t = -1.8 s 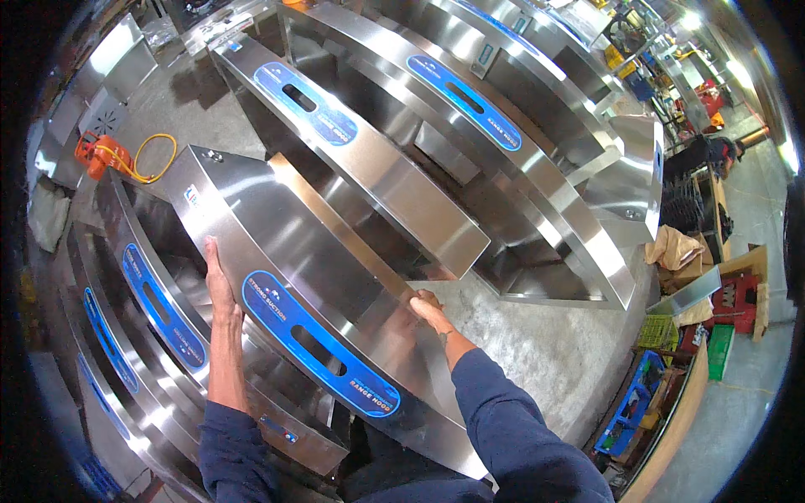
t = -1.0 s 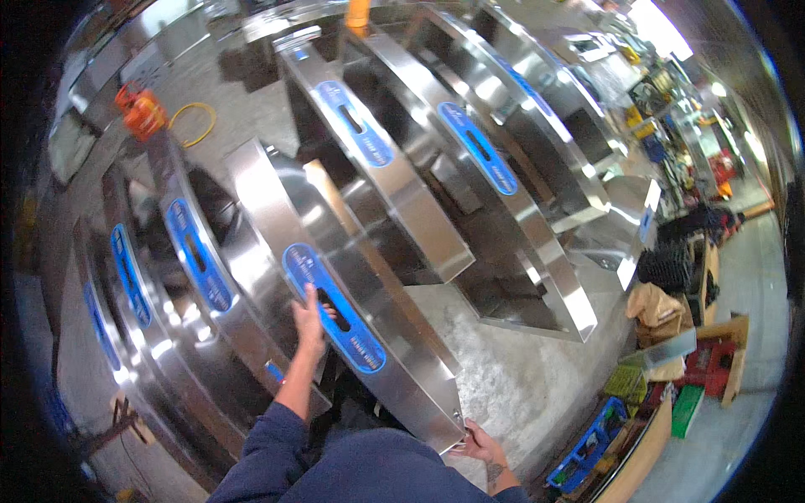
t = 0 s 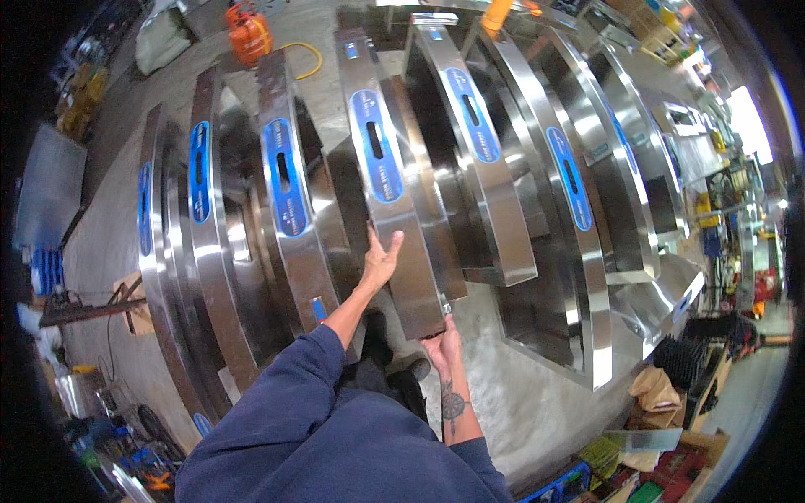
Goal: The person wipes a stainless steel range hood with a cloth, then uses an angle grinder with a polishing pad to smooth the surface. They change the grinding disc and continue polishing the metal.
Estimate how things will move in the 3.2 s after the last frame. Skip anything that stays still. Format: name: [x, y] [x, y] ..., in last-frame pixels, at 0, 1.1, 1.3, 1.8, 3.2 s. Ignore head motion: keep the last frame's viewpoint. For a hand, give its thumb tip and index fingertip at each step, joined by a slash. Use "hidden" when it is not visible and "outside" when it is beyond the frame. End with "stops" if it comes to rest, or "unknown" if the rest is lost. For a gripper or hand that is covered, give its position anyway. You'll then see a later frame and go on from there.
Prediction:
stainless steel range hood with blue label: [396, 195] [383, 220] stops
stainless steel range hood with blue label: [299, 207] [296, 226] [290, 241] [326, 326] [354, 364]
left hand: [401, 233]/[368, 222] [358, 339]/[305, 326] [363, 348]/[310, 339] [412, 413]/[363, 415] [424, 474]/[411, 462]
right hand: [449, 312]/[430, 306] [328, 284]/[331, 291] [334, 290]/[335, 293] [380, 374]/[380, 374] [309, 219]/[283, 193]

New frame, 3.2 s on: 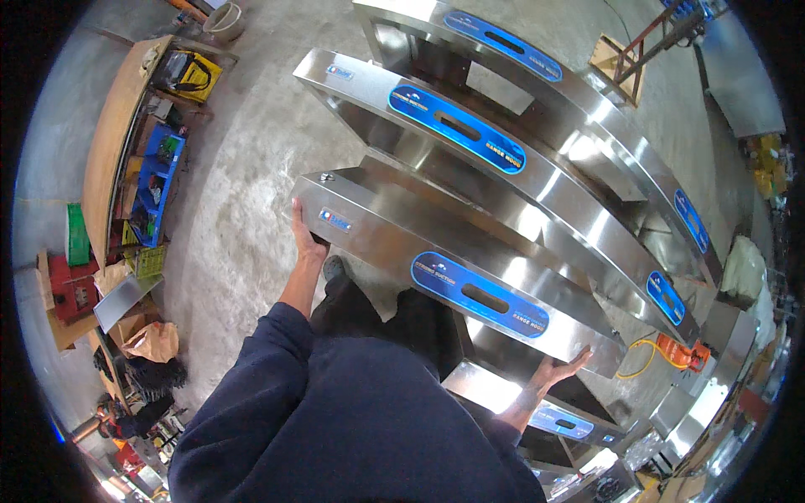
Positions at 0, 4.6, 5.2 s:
stainless steel range hood with blue label: [455, 267] [71, 157] [75, 180]
left hand: [293, 199]/[312, 192] [30, 236]/[30, 234] [103, 272]/[109, 264]

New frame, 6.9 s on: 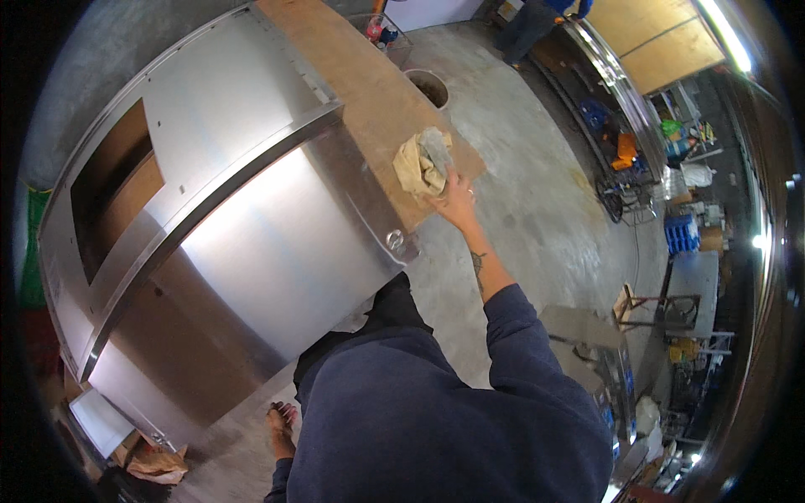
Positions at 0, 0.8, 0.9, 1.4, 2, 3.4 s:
crumpled beige cloth: [424, 163] [443, 163] [449, 168] [446, 170] [441, 158] hidden
left hand: [271, 402]/[281, 401] [339, 371]/[337, 369] [343, 372]/[341, 370] [435, 412]/[436, 410] [423, 403]/[423, 400] [432, 374]/[433, 377]
right hand: [431, 194]/[450, 170] [439, 179]/[435, 158] [433, 194]/[430, 179] [458, 309]/[450, 306] [433, 171]/[427, 149] [448, 257]/[454, 257]

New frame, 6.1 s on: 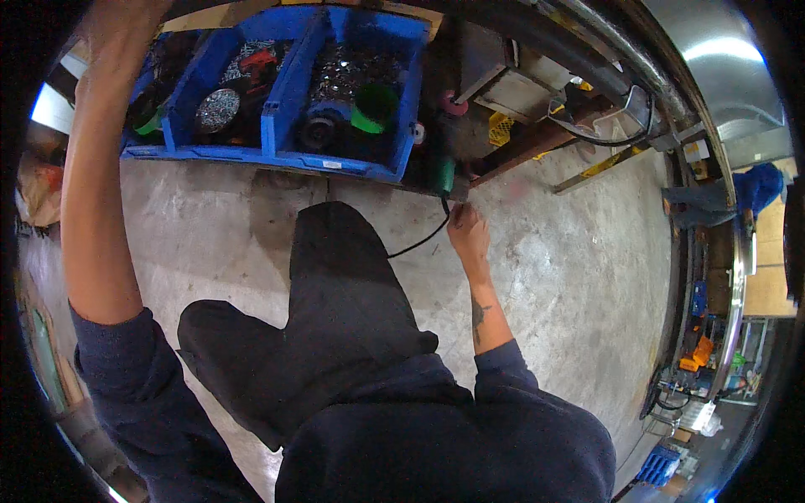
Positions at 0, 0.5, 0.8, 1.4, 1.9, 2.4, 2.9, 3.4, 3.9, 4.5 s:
gray and green angle grinder: [448, 153] [443, 141] [456, 173] [357, 286] [286, 357] [291, 368] [300, 378] [293, 381] stops
pink polishing disc: [454, 103] [459, 104] [462, 127] [308, 205] [233, 288] [233, 319] [221, 337] [210, 355] [211, 353] [204, 357]
right hand: [452, 208]/[459, 208] [427, 161]/[461, 156] [442, 204]/[467, 187] [414, 328]/[371, 308] [289, 228]/[287, 237] [233, 294]/[232, 257] [226, 339]/[224, 332] [237, 335]/[227, 331] [237, 334]/[226, 328] [246, 325]/[219, 336]

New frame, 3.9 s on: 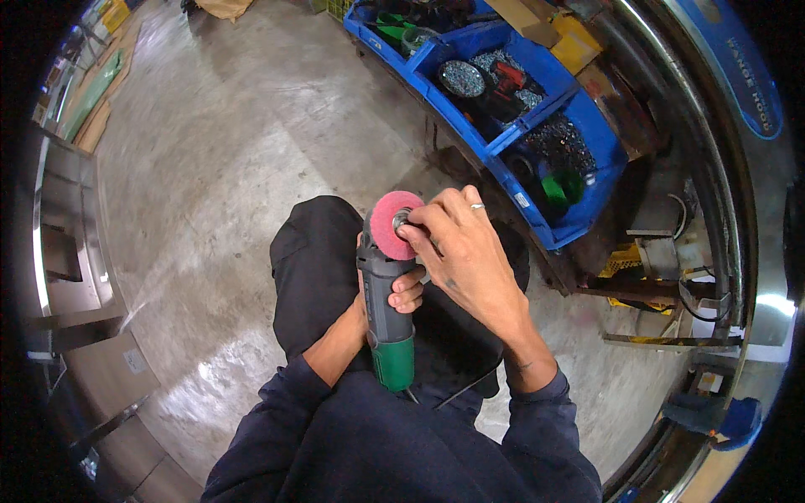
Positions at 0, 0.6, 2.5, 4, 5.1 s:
pink polishing disc: [398, 225] [394, 223] [384, 241] hidden hidden
small metal lock nut: [402, 223] [398, 222] [389, 235] hidden hidden
left hand: [363, 236]/[400, 264] [365, 243]/[400, 262] [386, 263]/[385, 287] [377, 262]/[394, 254] unknown
right hand: [416, 233]/[416, 221] [438, 233]/[417, 221] [398, 250]/[401, 231] [545, 186]/[550, 183] [512, 161]/[522, 157]

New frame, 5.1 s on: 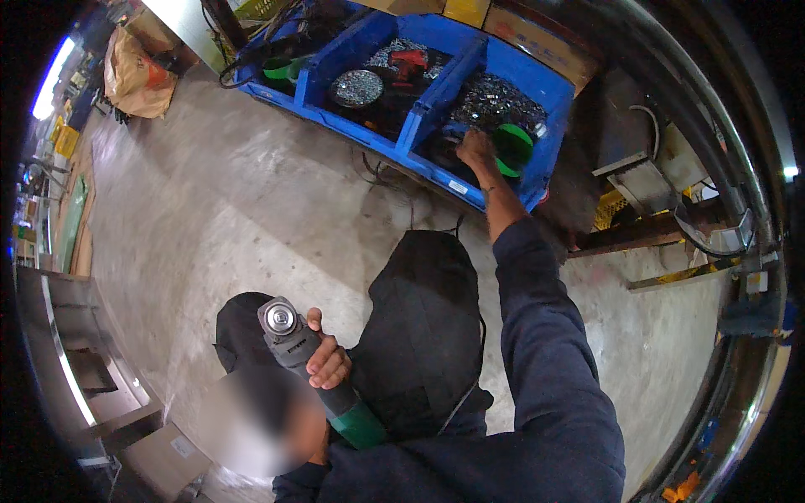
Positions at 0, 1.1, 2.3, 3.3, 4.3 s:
gray and green angle grinder: hidden [318, 371] [321, 378] [324, 360] [346, 365]
round gray sanding pad with blue rim: [448, 147] [448, 147] [453, 147] [427, 123] [282, 295]
right hand: [455, 147]/[465, 137] [477, 140]/[482, 136] [454, 152]/[459, 135] [435, 133]/[452, 115] [290, 285]/[305, 266]

